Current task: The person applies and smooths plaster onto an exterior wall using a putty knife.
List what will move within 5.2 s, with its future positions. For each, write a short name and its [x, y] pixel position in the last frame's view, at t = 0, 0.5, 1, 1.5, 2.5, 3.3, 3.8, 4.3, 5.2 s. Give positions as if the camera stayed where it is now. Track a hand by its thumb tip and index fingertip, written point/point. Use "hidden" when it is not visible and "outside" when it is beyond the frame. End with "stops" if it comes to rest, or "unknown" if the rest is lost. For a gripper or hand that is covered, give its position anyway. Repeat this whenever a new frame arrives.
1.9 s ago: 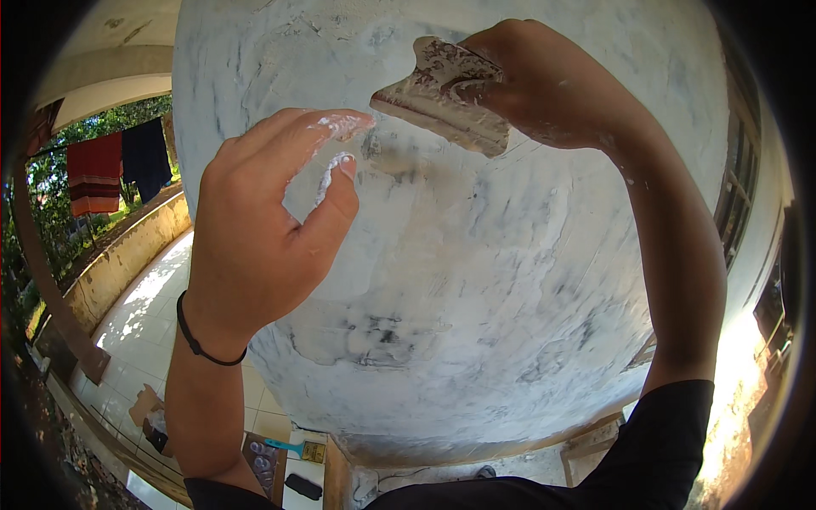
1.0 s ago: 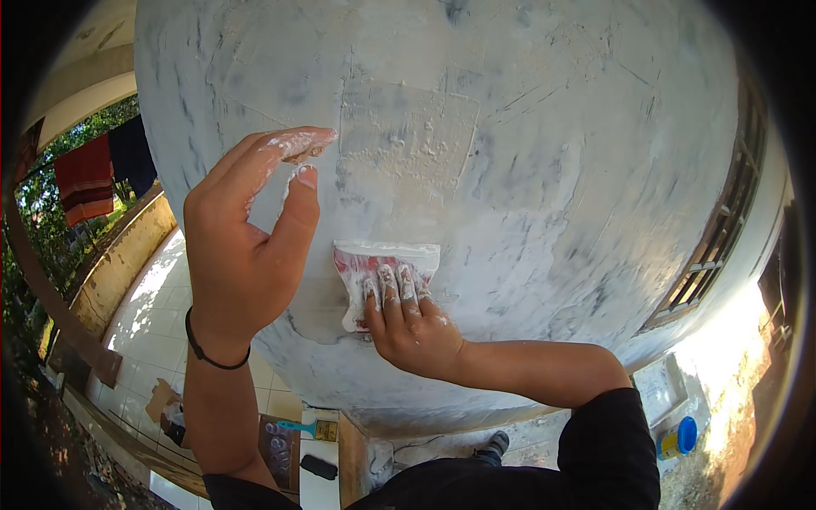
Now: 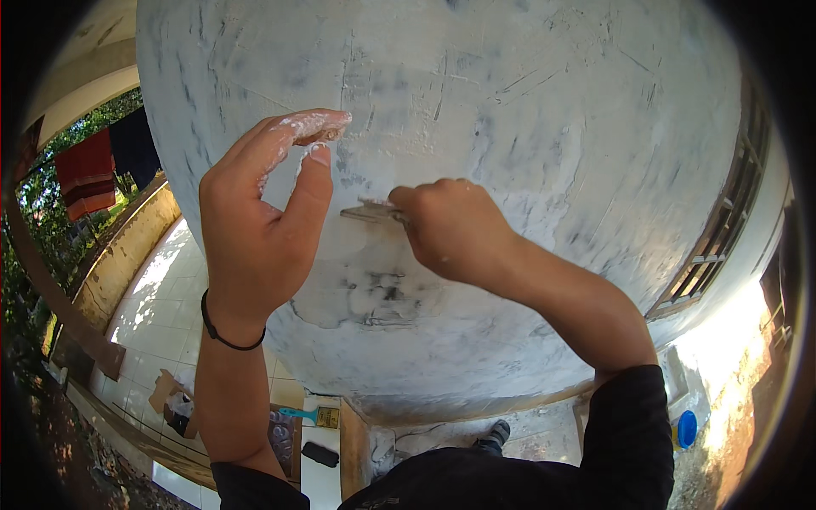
wide red plaster-covered putty knife: [380, 212] [403, 218] [444, 81] [377, 309] [383, 225] [349, 247] [384, 89] [381, 316] [469, 234]
left hand: [315, 149]/[335, 124] [287, 129]/[314, 105] [307, 106]/[339, 84] [342, 134]/[372, 107] [316, 134]/[351, 109] [278, 147]/[316, 121] [226, 136]/[272, 101] [287, 152]/[322, 128] [402, 132]/[424, 115]
right hand: [418, 217]/[410, 206] [395, 259]/[391, 238] [485, 89]/[465, 76] [381, 328]/[374, 307] [417, 234]/[406, 226] [385, 262]/[382, 255] [428, 122]/[417, 108] [383, 342]/[379, 324] [462, 271]/[464, 249]

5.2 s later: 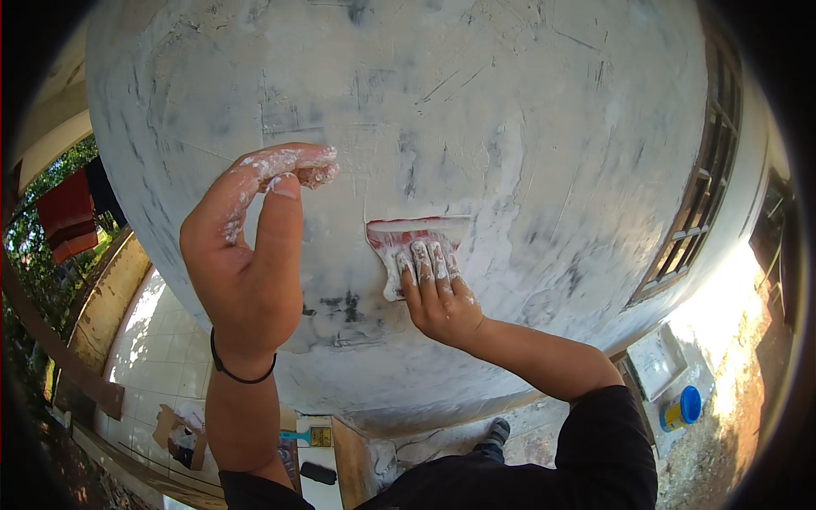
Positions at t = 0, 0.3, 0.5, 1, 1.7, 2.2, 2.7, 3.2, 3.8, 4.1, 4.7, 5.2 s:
wide red plaster-covered putty knife: [416, 249] [419, 296] [462, 182] [392, 296] [457, 180] [514, 175] [270, 225] [370, 253] [423, 288] [429, 308] [477, 200] [427, 334]
left hand: [284, 182]/[312, 155] [281, 183]/[317, 154] [261, 191]/[300, 156] [281, 189]/[313, 160] [314, 181]/[347, 157] [268, 195]/[302, 163] [142, 274]/[170, 209] [204, 250]/[234, 205] [262, 251]/[289, 211] [310, 254]/[335, 218] [310, 222]/[335, 182] [399, 227]/[420, 204]
right hand: [413, 286]/[412, 265] [448, 307]/[434, 290] [493, 201]/[480, 190] [394, 336]/[387, 314] [480, 180]/[485, 183] [511, 203]/[528, 174] [263, 273]/[271, 228] [384, 256]/[382, 248] [427, 319]/[420, 302] [442, 330]/[440, 319] [499, 226]/[500, 212] [435, 361]/[433, 342]

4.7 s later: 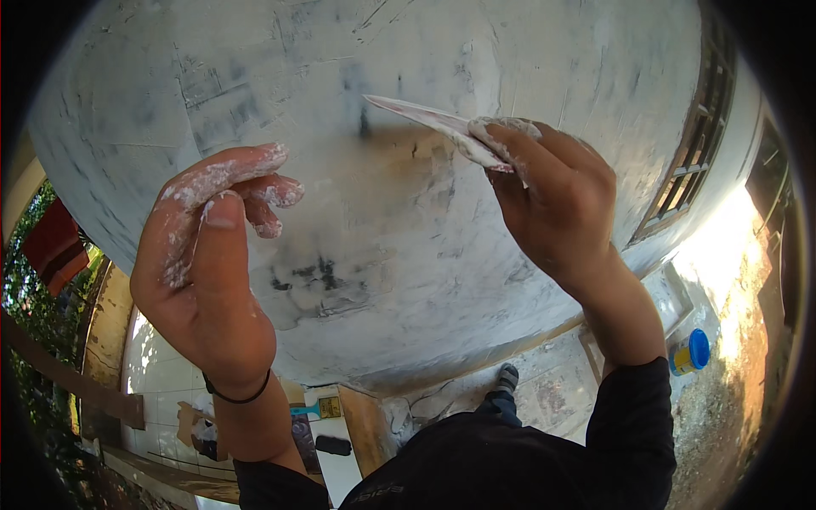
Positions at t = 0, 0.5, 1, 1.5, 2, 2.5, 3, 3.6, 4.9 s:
wide red plaster-covered putty knife: [453, 131] [419, 292] [432, 153] [427, 285] [449, 257] [686, 307] [661, 309] [648, 329] [660, 324]
left hand: [213, 197]/[246, 138] [333, 177]/[366, 142] [300, 145]/[341, 104] [334, 184]/[353, 153] [280, 252]/[292, 214] [673, 277]/[674, 269] [670, 292]/[668, 289] [664, 300]/[661, 299] [668, 301]/[666, 299]
right hand: [485, 160]/[484, 143] [432, 322]/[426, 301] [458, 188]/[449, 161] [440, 317]/[432, 293] [464, 296]/[457, 273] [688, 312]/[689, 308] [665, 312]/[662, 309] [647, 333]/[646, 332] [664, 322]/[662, 323]

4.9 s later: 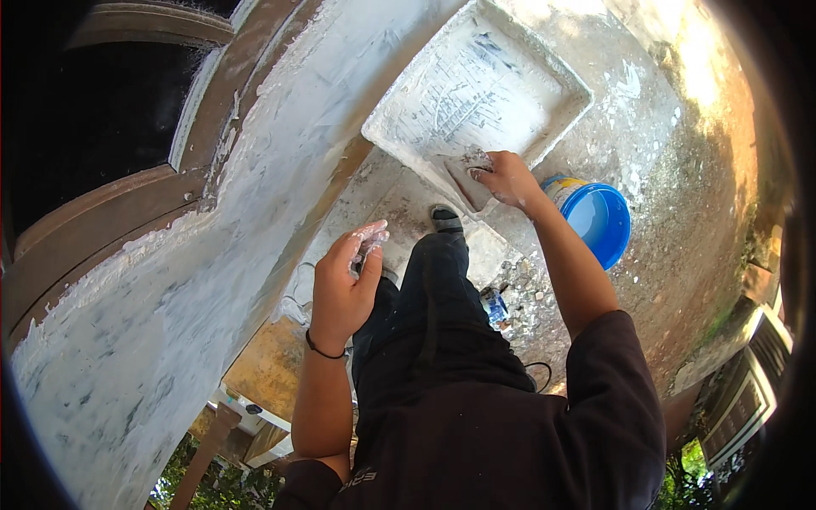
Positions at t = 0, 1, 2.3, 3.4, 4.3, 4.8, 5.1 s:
wide red plaster-covered putty knife: [468, 175] [314, 304] [171, 408] [147, 473] [151, 479] [129, 460] [132, 460]
left hand: [375, 249]/[380, 225] [272, 380]/[262, 361] [206, 442]/[195, 437] [163, 478]/[157, 478] outside/[156, 507] [150, 503]/[144, 504] [144, 498]/[138, 498]
right hand: [476, 172]/[479, 165] [346, 296]/[319, 277] [173, 414]/[166, 403] [159, 474]/[150, 475] [163, 481]/[153, 478] [134, 463]/[129, 460] [141, 465]/[134, 463]

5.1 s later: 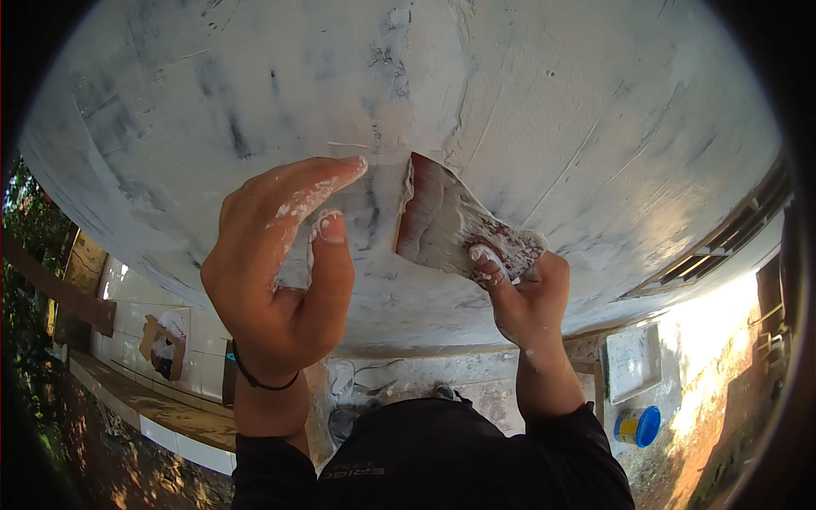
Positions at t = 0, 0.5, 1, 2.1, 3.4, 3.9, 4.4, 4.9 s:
wide red plaster-covered putty knife: [455, 226] [468, 220] [286, 258] [259, 264] [420, 211] [275, 261] [411, 277] [392, 200]
left hand: [315, 217]/[333, 176] [269, 245]/[295, 191] [257, 135]/[342, 78] [375, 96]/[398, 69] [386, 112]/[388, 87] [389, 112]/[389, 86] [385, 112]/[390, 74] [388, 105]/[392, 74]
right hand: [477, 259]/[481, 239] [447, 269]/[476, 236] [293, 314]/[301, 269] [272, 301]/[281, 266] [377, 248]/[399, 223] [285, 306]/[290, 270] [429, 293]/[430, 274] [332, 237]/[380, 205]

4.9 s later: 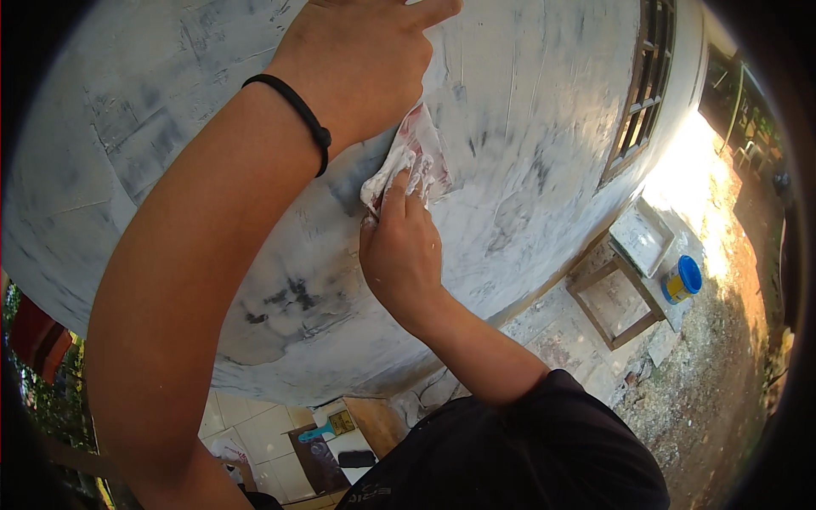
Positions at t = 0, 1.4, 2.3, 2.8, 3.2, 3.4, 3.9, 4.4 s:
wide red plaster-covered putty knife: [409, 166] [634, 220] [642, 254] [630, 259] [633, 256] [629, 261] [628, 249] [625, 252]
left hand: [408, 70]/[392, 59] [590, 236]/[593, 213] [650, 259]/[648, 255] [648, 268]/[645, 263] [649, 266]/[646, 262] unknown
right hand: [372, 223]/[403, 173] [645, 214]/[635, 209] [647, 256]/[645, 255] [638, 262]/[633, 261] [639, 263]/[636, 264] [636, 267]/[634, 268] [634, 252]/[630, 251] [635, 254]/[627, 254]

